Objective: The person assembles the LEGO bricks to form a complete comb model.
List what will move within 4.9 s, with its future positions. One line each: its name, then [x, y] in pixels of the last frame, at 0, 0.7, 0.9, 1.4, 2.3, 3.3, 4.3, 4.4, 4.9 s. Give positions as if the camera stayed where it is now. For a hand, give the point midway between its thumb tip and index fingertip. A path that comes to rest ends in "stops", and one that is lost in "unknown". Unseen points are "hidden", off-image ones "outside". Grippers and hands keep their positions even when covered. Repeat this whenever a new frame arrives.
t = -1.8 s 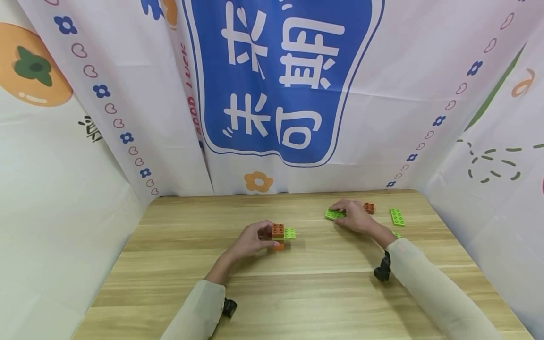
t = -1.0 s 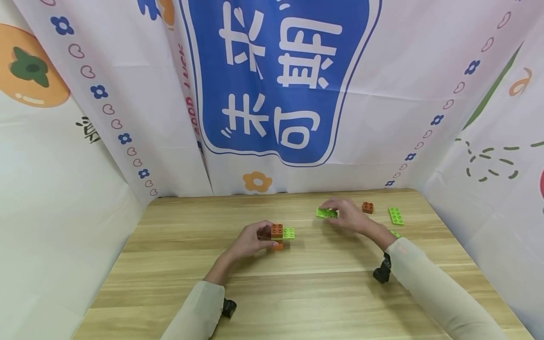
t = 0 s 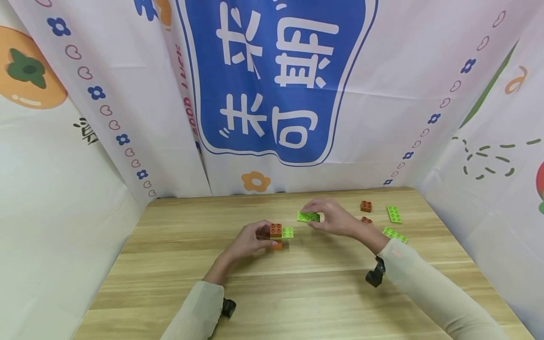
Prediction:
lime green 2x4 LEGO plate: [309, 217] [295, 221] [291, 222] [286, 225] [281, 225] stops
right hand: [297, 219] [283, 224] [280, 225] [274, 228] [269, 229] [267, 229] [267, 229] [268, 228] [280, 227]

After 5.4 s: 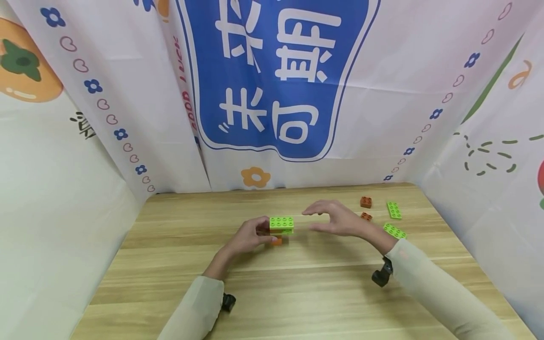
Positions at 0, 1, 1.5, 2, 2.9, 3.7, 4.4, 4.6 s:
brown 2x2 LEGO brick: [366, 217] [366, 217] [366, 217] [366, 217] [364, 220] [359, 222] [350, 218] [345, 218]
right hand: [298, 221] [334, 219] [346, 220] [352, 218] [355, 219] [350, 221] [341, 220] [336, 218]

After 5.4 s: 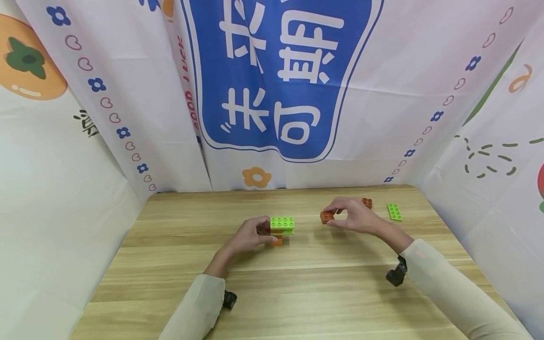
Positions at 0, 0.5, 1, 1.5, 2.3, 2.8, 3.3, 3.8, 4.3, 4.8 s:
brown 2x2 LEGO brick: [327, 216] [317, 216] [308, 216] [296, 214] [281, 216] stops
right hand: [317, 218] [307, 217] [298, 217] [287, 216] [272, 218] [268, 219] stops

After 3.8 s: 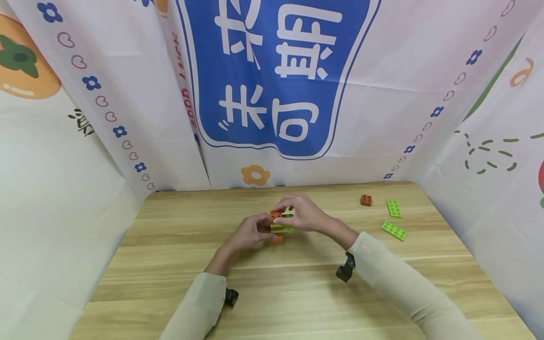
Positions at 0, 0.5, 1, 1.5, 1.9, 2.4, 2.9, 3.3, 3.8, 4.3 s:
right hand: [265, 218] [266, 218] [266, 218] [270, 216] [280, 215] [293, 213] [309, 215] [324, 218] [342, 223] [354, 227]

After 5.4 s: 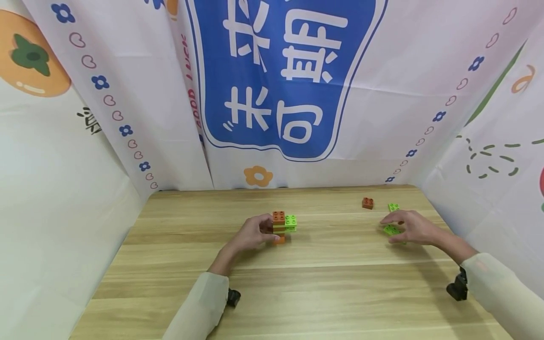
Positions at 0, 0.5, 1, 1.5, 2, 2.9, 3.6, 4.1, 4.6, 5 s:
lime green 2x4 LEGO plate: [394, 230] [394, 230] [395, 232] [393, 231] [387, 230] [374, 225] [362, 218] [353, 216] [343, 213] [335, 211]
right hand: [376, 232] [379, 233] [382, 232] [380, 231] [375, 230] [361, 225] [351, 218] [341, 217] [330, 214] [322, 212]

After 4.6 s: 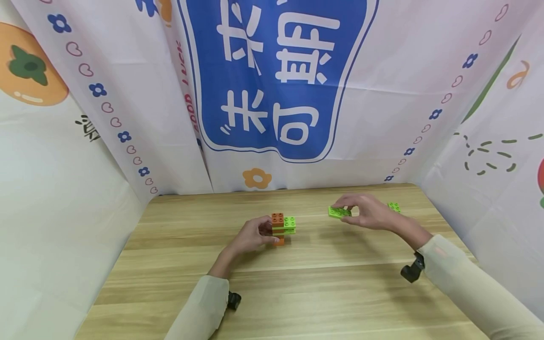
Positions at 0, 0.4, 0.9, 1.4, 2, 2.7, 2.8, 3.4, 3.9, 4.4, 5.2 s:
lime green 2x4 LEGO plate: [340, 213] [332, 211] [322, 211] [313, 211] [302, 210] [291, 214] [289, 214] [284, 215] stops
right hand: [328, 214] [320, 213] [311, 213] [303, 213] [292, 212] [280, 215] [278, 216] [273, 217] [269, 216] stops

